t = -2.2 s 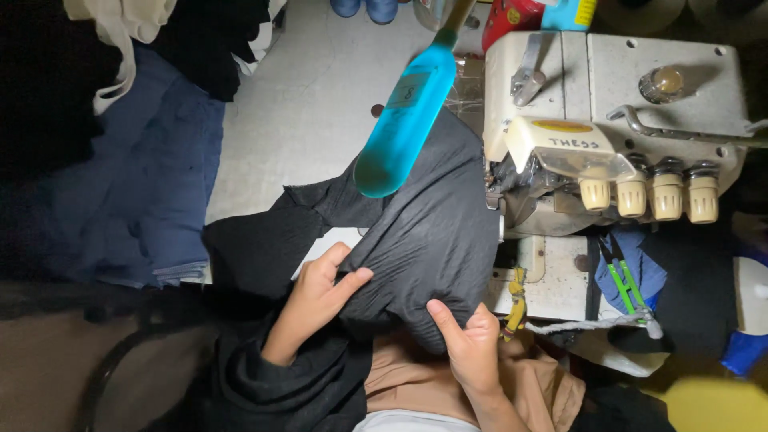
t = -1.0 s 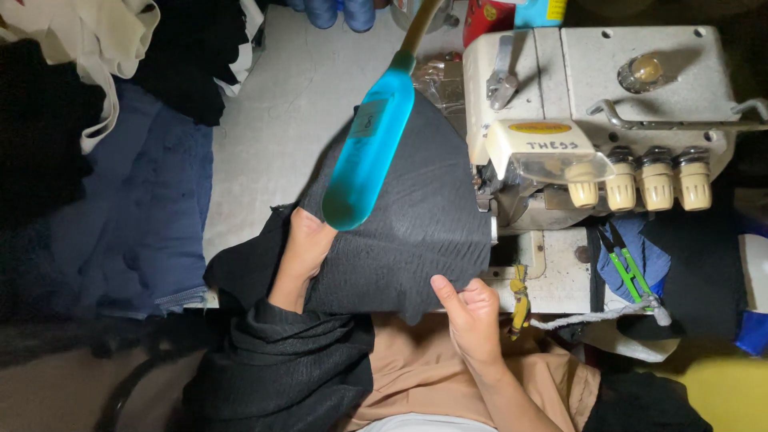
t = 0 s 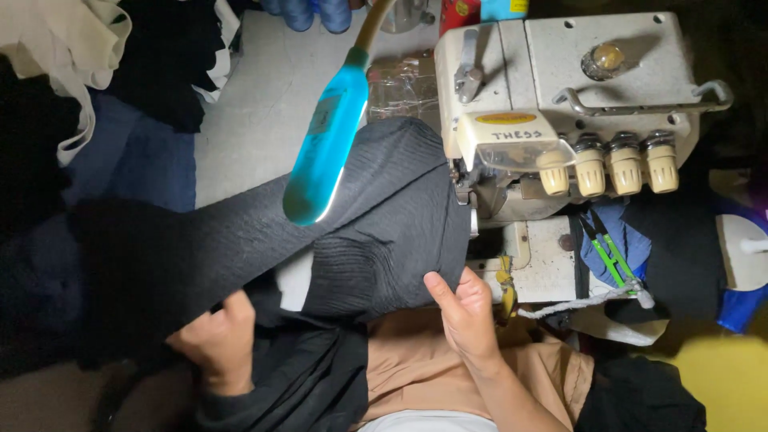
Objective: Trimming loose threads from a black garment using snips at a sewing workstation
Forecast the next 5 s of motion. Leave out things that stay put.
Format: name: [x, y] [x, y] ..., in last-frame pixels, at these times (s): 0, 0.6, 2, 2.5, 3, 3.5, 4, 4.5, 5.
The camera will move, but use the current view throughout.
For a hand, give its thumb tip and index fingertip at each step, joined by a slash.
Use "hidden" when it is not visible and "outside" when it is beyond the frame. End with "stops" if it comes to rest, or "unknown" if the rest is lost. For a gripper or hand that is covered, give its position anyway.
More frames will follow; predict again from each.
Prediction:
black garment: [360, 228] [364, 252] [385, 224] [380, 231] [381, 225] [378, 226] [369, 229] [370, 222] [353, 217]
left hand: [211, 272]/[197, 271] [174, 333]/[176, 359] [351, 295]/[334, 302] [361, 298]/[359, 291] [356, 290]/[371, 262] [338, 225]/[345, 215] [316, 208]/[321, 183] [312, 208]/[292, 177] [299, 189]/[284, 165]
right hand: [431, 277]/[430, 256] [429, 285]/[432, 261] [423, 289]/[423, 283] [420, 291]/[421, 281] [421, 287]/[423, 280] [421, 286]/[420, 278] [440, 257]/[450, 283] [500, 249]/[493, 245] [598, 261]/[605, 245]

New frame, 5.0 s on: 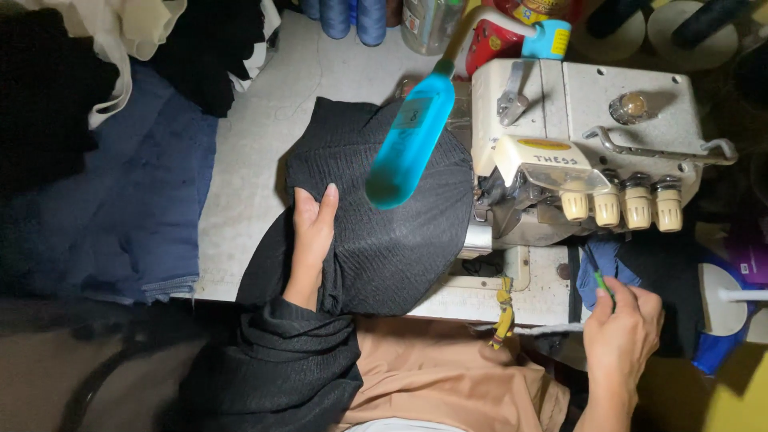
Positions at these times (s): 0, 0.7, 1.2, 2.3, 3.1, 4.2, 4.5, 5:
black garment: [378, 222] [347, 217] [244, 286] hidden hidden hidden hidden hidden
green thread snips: [599, 278] [504, 270] [551, 293] [593, 278] stops
left hand: [331, 188]/[318, 162] [296, 220]/[270, 183] [310, 301]/[313, 269] [496, 413]/[505, 392] [493, 419]/[496, 399] [487, 411]/[494, 392] stops
right hand: [600, 294]/[608, 279] [496, 279]/[512, 255] [546, 300]/[553, 278] outside [598, 404]/[616, 404] outside outside outside

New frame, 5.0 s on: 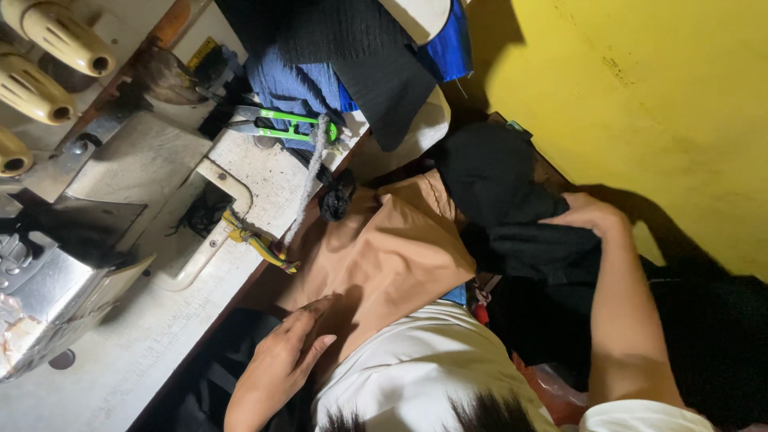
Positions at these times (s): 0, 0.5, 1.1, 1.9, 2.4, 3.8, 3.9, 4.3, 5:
black fabric panel: [516, 210] [548, 218] [567, 171] [510, 200] [510, 200] [484, 203] [488, 200] [483, 193] [505, 203]
black fabric panel: hidden hidden hidden hidden hidden hidden [248, 383] [198, 418] [197, 411]
left hand: [333, 338]/[335, 301] [339, 339]/[340, 301] [338, 343]/[339, 304] [336, 343]/[336, 305] [364, 325]/[332, 263] unknown
right hand: [542, 221]/[547, 208] [592, 220]/[606, 217] [670, 130]/[675, 150] [551, 172]/[553, 172] [450, 194]/[471, 211] [503, 164]/[508, 164] [512, 160]/[514, 158] [500, 156]/[506, 155] [535, 167]/[534, 165]

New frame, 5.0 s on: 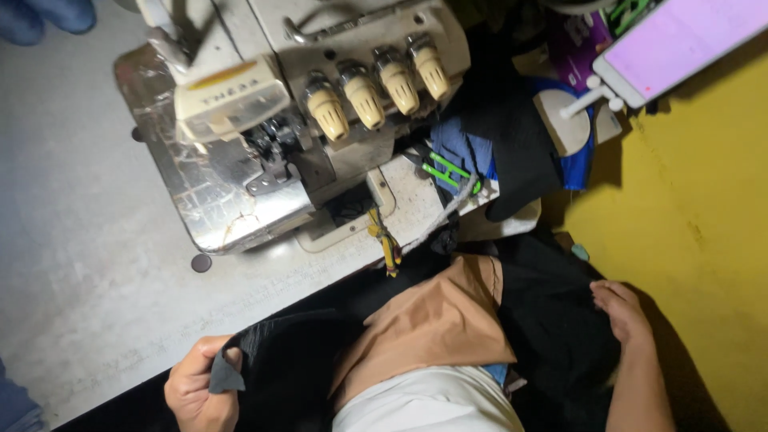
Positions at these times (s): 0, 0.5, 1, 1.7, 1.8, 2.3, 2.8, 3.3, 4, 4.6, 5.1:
black fabric panel: [558, 306] [595, 281] [470, 341] [342, 347] [341, 351] [325, 331] [334, 346] [360, 386] [360, 354] [341, 388] [290, 365]
black fabric panel: [300, 348] [332, 324] hidden hidden hidden hidden hidden hidden hidden hidden hidden
left hand: [234, 347]/[246, 359] [277, 328]/[281, 315] [384, 389]/[386, 307] [341, 304]/[359, 324] [336, 296]/[358, 315] [303, 287]/[332, 298] [328, 299]/[344, 322] [345, 330]/[336, 353] [366, 343]/[333, 357] [304, 334]/[311, 316] [282, 314]/[299, 315]
right hand: [592, 287]/[591, 285] [688, 268]/[691, 270] [491, 299]/[489, 289] [380, 321]/[372, 291] [362, 360]/[355, 291] [369, 331]/[364, 317] [378, 311]/[362, 312] [430, 353]/[435, 344] [386, 358]/[365, 365] [399, 417]/[384, 419] [333, 366]/[330, 368]

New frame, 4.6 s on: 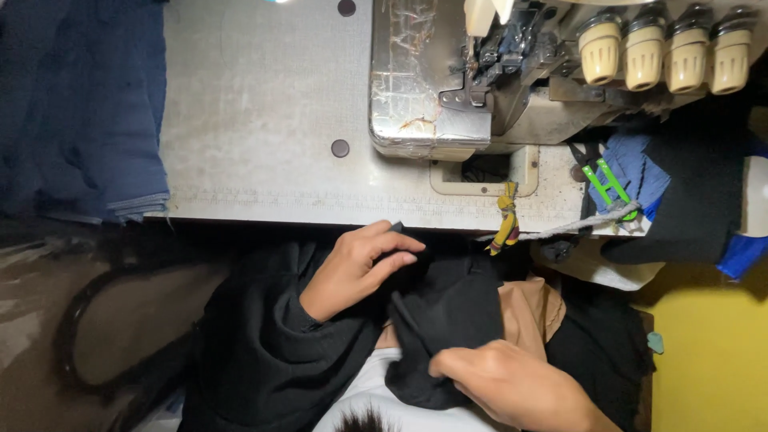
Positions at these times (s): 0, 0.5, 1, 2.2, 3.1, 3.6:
black fabric panel: [444, 318] [408, 273] [423, 271] [334, 245] [423, 282] [414, 287]
left hand: [412, 257]/[422, 246] [396, 230]/[408, 240] [420, 254]/[428, 245] [238, 207]/[246, 210] [421, 298]/[415, 277] [408, 314]/[404, 290]
right hand: [456, 377]/[441, 370] [424, 298]/[419, 299] [426, 238]/[428, 241] [401, 278]/[398, 278] [431, 286]/[429, 297] [430, 305]/[433, 314]

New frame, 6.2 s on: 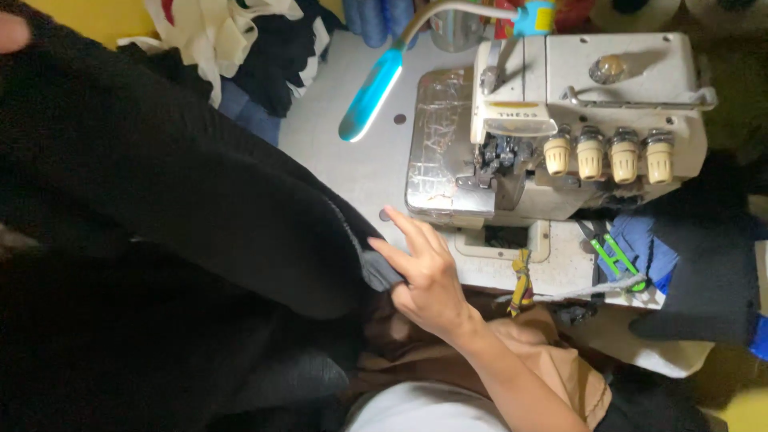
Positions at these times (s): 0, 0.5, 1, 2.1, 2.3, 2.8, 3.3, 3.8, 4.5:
black fabric panel: [228, 192] [239, 250] [437, 149] [432, 154] [437, 150] [447, 174] [446, 191] [433, 165] [404, 128]
right hand: [401, 265]/[377, 249] [456, 303]/[454, 307] [483, 226]/[499, 246] [493, 239]/[505, 265] [487, 239]/[500, 257] [476, 280]/[478, 263] [505, 300]/[487, 274] [472, 314]/[489, 281] [478, 229]/[477, 208]

